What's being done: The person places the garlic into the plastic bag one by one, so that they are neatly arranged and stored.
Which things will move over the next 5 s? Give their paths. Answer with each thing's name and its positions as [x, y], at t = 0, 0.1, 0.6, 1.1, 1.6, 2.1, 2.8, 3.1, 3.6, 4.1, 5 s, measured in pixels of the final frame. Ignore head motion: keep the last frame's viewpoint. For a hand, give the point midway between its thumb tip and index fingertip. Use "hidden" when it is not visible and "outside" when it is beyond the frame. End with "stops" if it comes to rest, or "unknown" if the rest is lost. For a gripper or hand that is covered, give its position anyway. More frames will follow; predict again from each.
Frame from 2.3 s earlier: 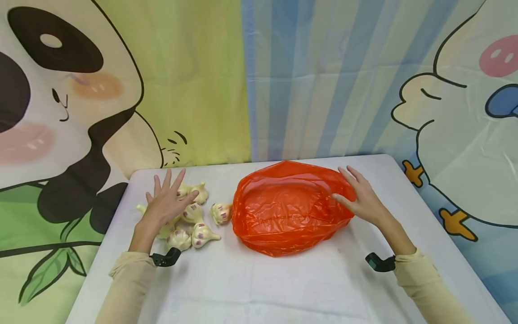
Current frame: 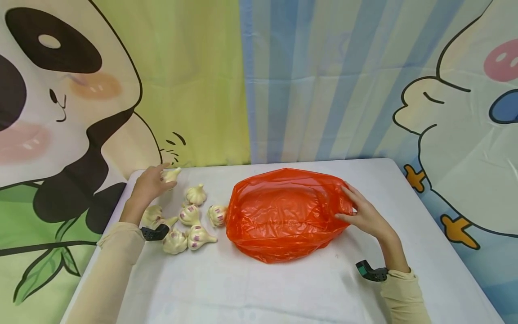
white garlic bulb: [169, 176] [168, 171] [194, 187] [204, 193] [229, 196] [256, 202] [269, 198] [264, 196] [261, 197] stops
left hand: [169, 173] [168, 170] [195, 184] [201, 187] [226, 190] [256, 196] [269, 190] [265, 189] [261, 190] [264, 194] [177, 186]

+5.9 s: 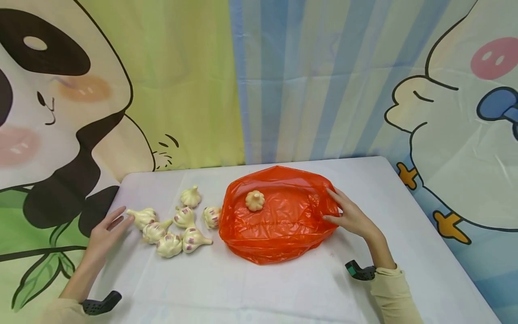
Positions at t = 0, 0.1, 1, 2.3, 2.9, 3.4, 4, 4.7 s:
white garlic bulb: [144, 219] [144, 219] [144, 218] [147, 208] [185, 216] [212, 219] [253, 202] [291, 188]
left hand: [123, 214] [125, 217] [135, 215] [136, 205] [174, 212] [202, 215] [248, 198] [292, 180]

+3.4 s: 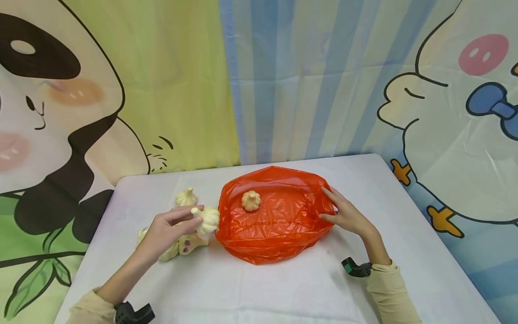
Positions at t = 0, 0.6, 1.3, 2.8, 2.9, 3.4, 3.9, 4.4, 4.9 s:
white garlic bulb: [207, 220] [249, 202] [287, 187] [272, 193] stops
left hand: [198, 216] [244, 198] [287, 179] [273, 187] [271, 184] [232, 174] [173, 186] [179, 187] [186, 193]

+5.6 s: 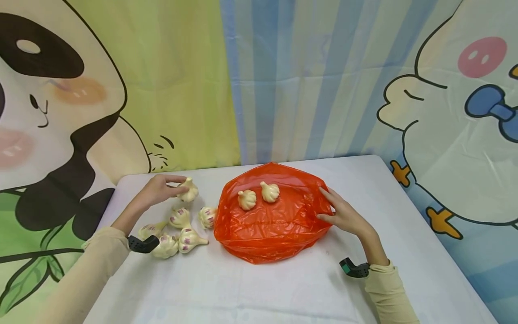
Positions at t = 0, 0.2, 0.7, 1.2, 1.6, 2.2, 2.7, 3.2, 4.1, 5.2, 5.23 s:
white garlic bulb: [188, 191] [194, 191] [217, 200] [240, 205] [266, 202] [299, 190] [301, 186] [293, 189] stops
left hand: [185, 184] [190, 185] [214, 194] [239, 200] [267, 196] [300, 184] [300, 180] [293, 181] [274, 177] [188, 200] [187, 200]

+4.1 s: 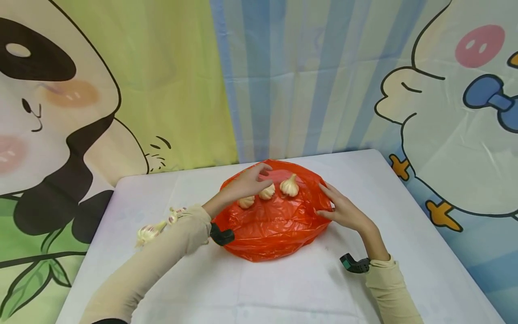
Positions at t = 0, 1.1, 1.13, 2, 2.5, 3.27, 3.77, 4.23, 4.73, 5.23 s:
long-stemmed garlic bulb: [149, 234] [149, 234] [149, 234] [149, 234] [149, 234] [144, 230] [152, 216] [170, 215] [192, 211] [212, 209]
left hand: [271, 175] [186, 200] [185, 201] [157, 206] [155, 221] [147, 229] [158, 210] [177, 208] [200, 204] [217, 202]

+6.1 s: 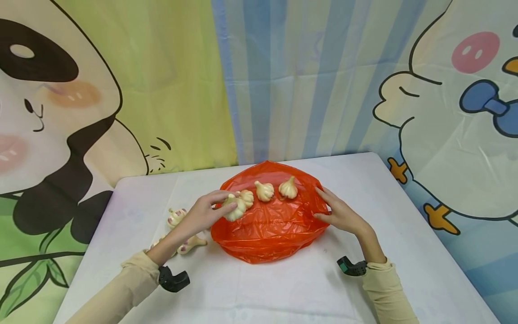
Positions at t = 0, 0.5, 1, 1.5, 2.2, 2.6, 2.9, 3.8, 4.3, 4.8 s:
long-stemmed garlic bulb: [234, 208] [243, 205] [260, 198] [285, 192] [309, 185] [309, 186] [310, 189] [303, 192] [301, 193] [297, 197]
left hand: [235, 201] [245, 199] [263, 193] [289, 185] [313, 179] [312, 179] [313, 181] [305, 184] [303, 182] [291, 179]

